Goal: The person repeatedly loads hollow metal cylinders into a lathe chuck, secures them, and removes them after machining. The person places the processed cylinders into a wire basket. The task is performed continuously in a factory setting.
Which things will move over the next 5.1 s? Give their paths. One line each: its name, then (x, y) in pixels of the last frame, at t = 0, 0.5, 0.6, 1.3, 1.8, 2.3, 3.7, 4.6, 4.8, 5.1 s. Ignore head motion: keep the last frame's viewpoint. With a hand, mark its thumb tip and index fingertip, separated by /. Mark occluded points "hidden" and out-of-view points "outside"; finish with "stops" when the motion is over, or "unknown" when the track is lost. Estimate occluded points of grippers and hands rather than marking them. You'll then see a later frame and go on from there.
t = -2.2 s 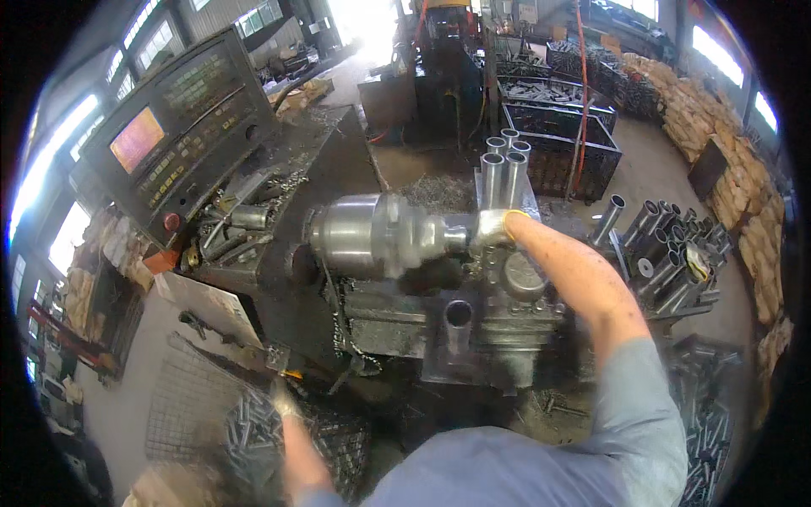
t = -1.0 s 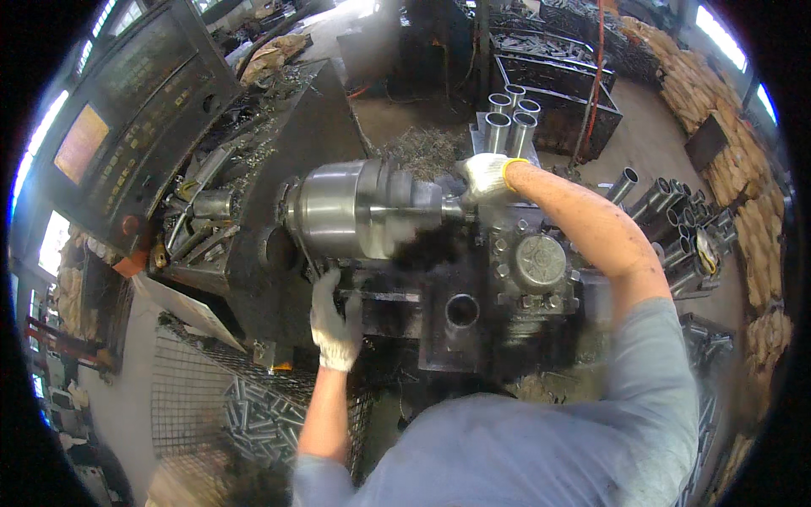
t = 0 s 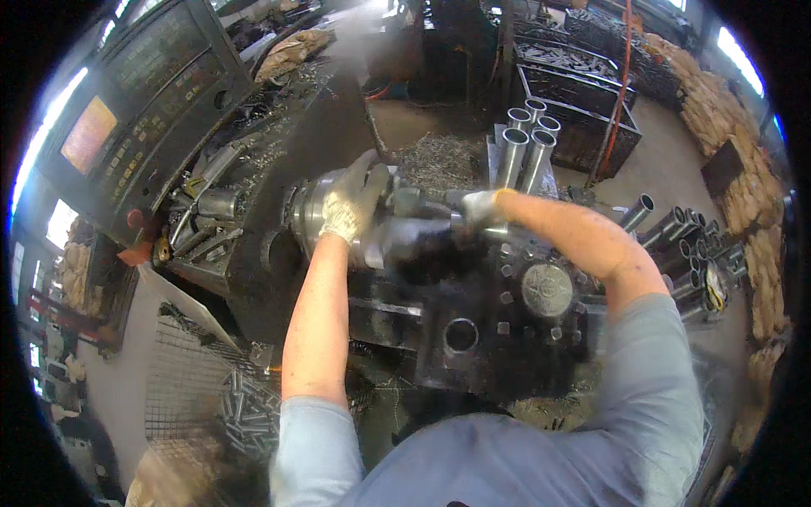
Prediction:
hollow metal cylinder: (454, 208) (453, 305) (407, 396) (526, 387) (524, 382) (524, 382) (524, 382) (524, 382) (523, 387) (374, 493)
hollow metal cylinder: (460, 342) (460, 342) (460, 342) (460, 342) (382, 338) (405, 340) (462, 217) (462, 217) (462, 217) hidden
split metal sleeve half: hidden (473, 259) (430, 352) (427, 361) (380, 345) (406, 331) hidden hidden hidden hidden
left hand: (381, 172)/(370, 159) (401, 301)/(395, 261) (428, 370)/(420, 331) (441, 363)/(435, 340) (351, 310)/(379, 302) (354, 323)/(400, 299) (255, 370)/(250, 372) (403, 435)/(400, 425) (407, 465)/(401, 455) outside
right hand: (473, 243)/(473, 231) (490, 345)/(516, 302) (436, 411)/(451, 383) (500, 390)/(512, 371) (439, 393)/(447, 372) (397, 367)/(424, 347) (557, 226)/(562, 197) (551, 393)/(565, 365) (517, 383)/(520, 377) (391, 478)/(388, 474)

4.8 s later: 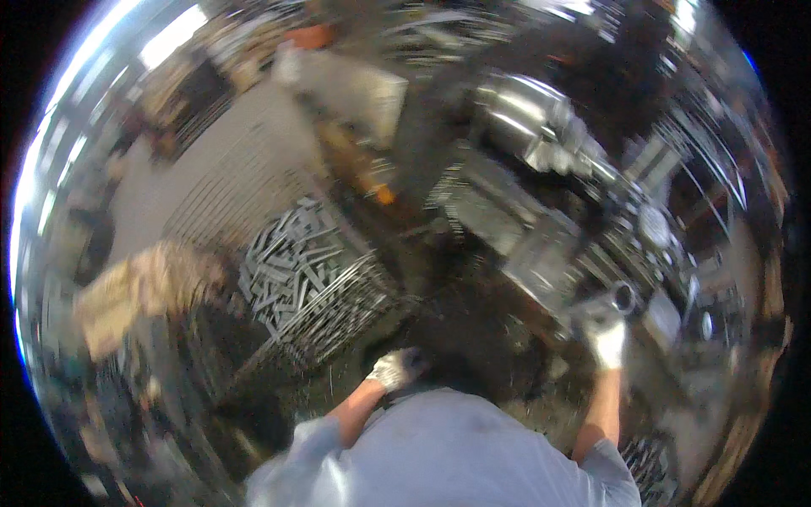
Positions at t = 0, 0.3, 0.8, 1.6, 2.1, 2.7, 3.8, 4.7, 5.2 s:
hollow metal cylinder: (601, 307) (409, 354) (223, 476) (189, 489) stops
left hand: (426, 363)/(422, 353) (355, 400)/(349, 393) outside outside outside outside outside outside outside
right hand: (582, 318)/(584, 317) (422, 356)/(421, 351) (248, 466)/(240, 463) (156, 459)/(155, 462) (185, 491)/(182, 490) (192, 505)/(191, 501) (157, 474)/(156, 471) outside/(194, 505) outside

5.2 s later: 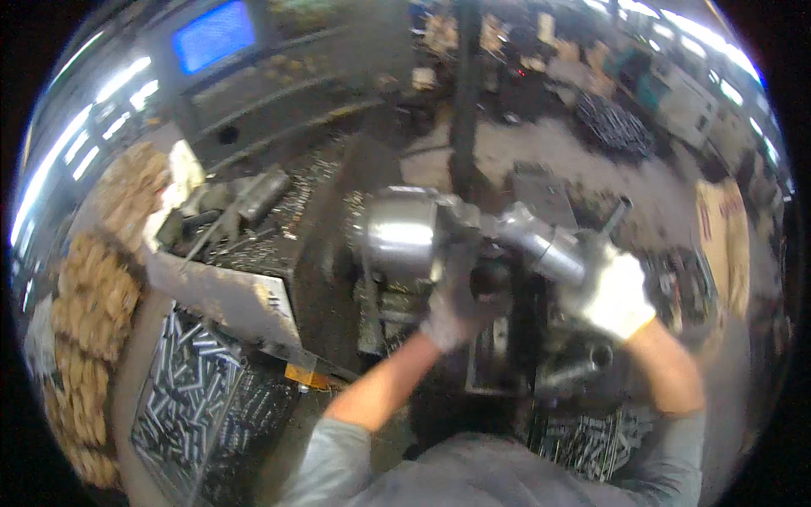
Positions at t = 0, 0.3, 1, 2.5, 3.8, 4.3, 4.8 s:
hollow metal cylinder: (574, 370) (574, 370) (574, 370) (510, 342) (516, 239) stops
hollow metal cylinder: (547, 247) (493, 368) (552, 428) hidden hidden hidden hidden
split metal sleeve half: (539, 242) (483, 364) (460, 370) hidden hidden hidden hidden
left hand: (512, 288)/(489, 233) (496, 362)/(494, 358) (444, 337)/(471, 342) (474, 342)/(478, 325) (296, 390)/(303, 390) (360, 137)/(333, 96) (461, 388)/(454, 379)
right hand: (563, 286)/(574, 247) (493, 422)/(515, 394) (566, 466)/(575, 451) (509, 388)/(517, 342) (534, 230)/(527, 201) (536, 399)/(531, 381) (498, 427)/(488, 415)

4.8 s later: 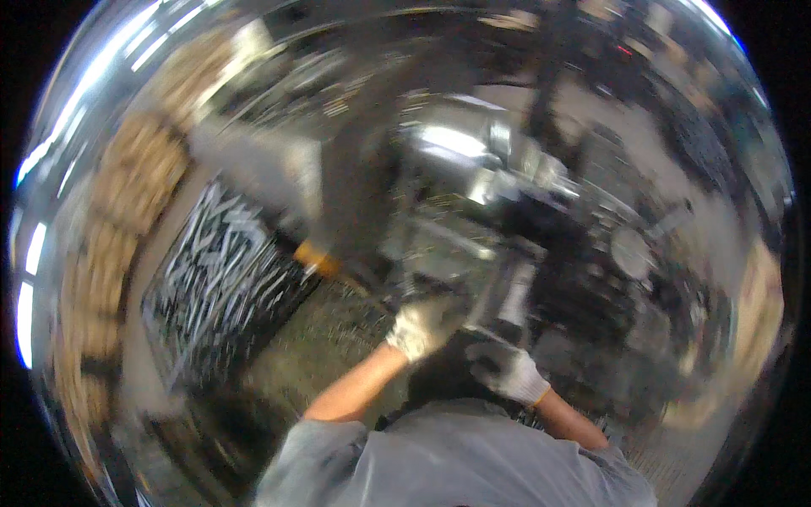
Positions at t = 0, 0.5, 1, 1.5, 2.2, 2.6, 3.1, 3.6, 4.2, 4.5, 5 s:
left hand: (457, 316)/(454, 306) outside outside outside outside unknown
right hand: (477, 371)/(472, 355) (301, 460)/(296, 453) outside outside outside outside outside outside outside outside outside

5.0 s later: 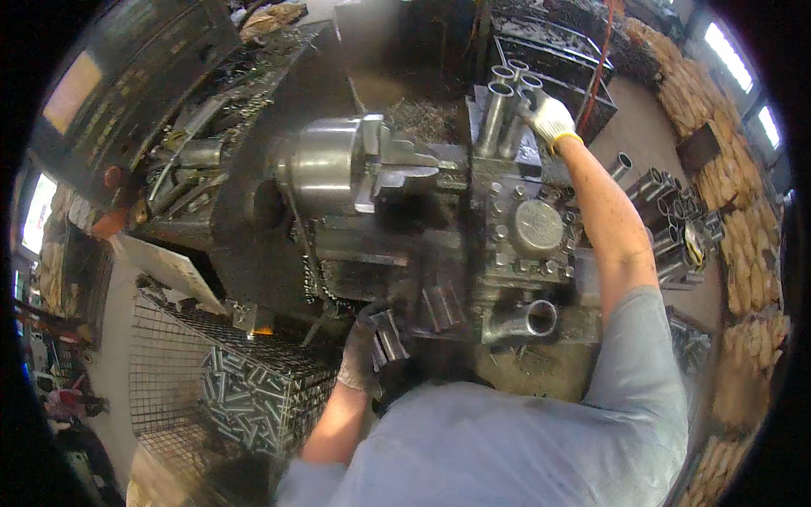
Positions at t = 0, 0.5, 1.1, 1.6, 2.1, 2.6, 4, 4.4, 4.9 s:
hollow metal cylinder: (521, 322) (521, 322) (521, 322) (521, 322) (521, 322) (521, 322) (616, 185) (497, 172) (499, 168)
hollow metal cylinder: (517, 124) (381, 272) (443, 300) (473, 158) (447, 173) (450, 174) (457, 177) stops
split metal sleeve half: (385, 337) (367, 268) (430, 300) (465, 160) hidden hidden hidden hidden hidden
left hand: (361, 316)/(387, 303) (398, 269)/(374, 233) (396, 278)/(422, 266) (364, 313)/(366, 298) (278, 346)/(289, 341) (247, 343)/(258, 344) (244, 341)/(261, 341) (248, 342)/(258, 349) (248, 335)/(257, 335)
right hand: (517, 106)/(528, 94) (433, 276)/(425, 239) (424, 322)/(435, 303) (516, 160)/(504, 138) (465, 202)/(472, 185) (452, 197)/(446, 172) (605, 214)/(613, 182) (522, 186)/(519, 173) (525, 182)/(519, 164)

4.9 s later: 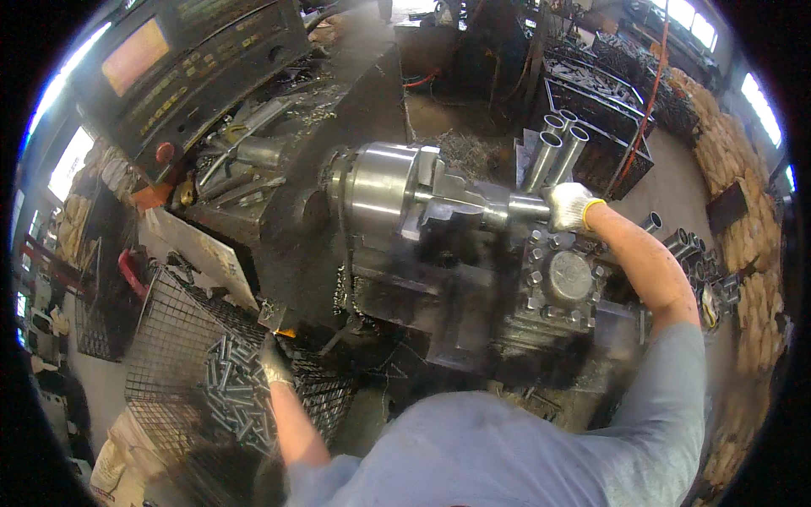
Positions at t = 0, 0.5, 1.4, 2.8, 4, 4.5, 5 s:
hollow metal cylinder: (535, 208) (590, 363) (551, 368) outside outside stops
left hand: (265, 332)/(274, 334) (260, 335)/(245, 329) (221, 168)/(197, 140) outside outside outside unknown
right hand: (558, 223)/(553, 206) (568, 366)/(584, 331) (529, 371)/(540, 373) outside unknown

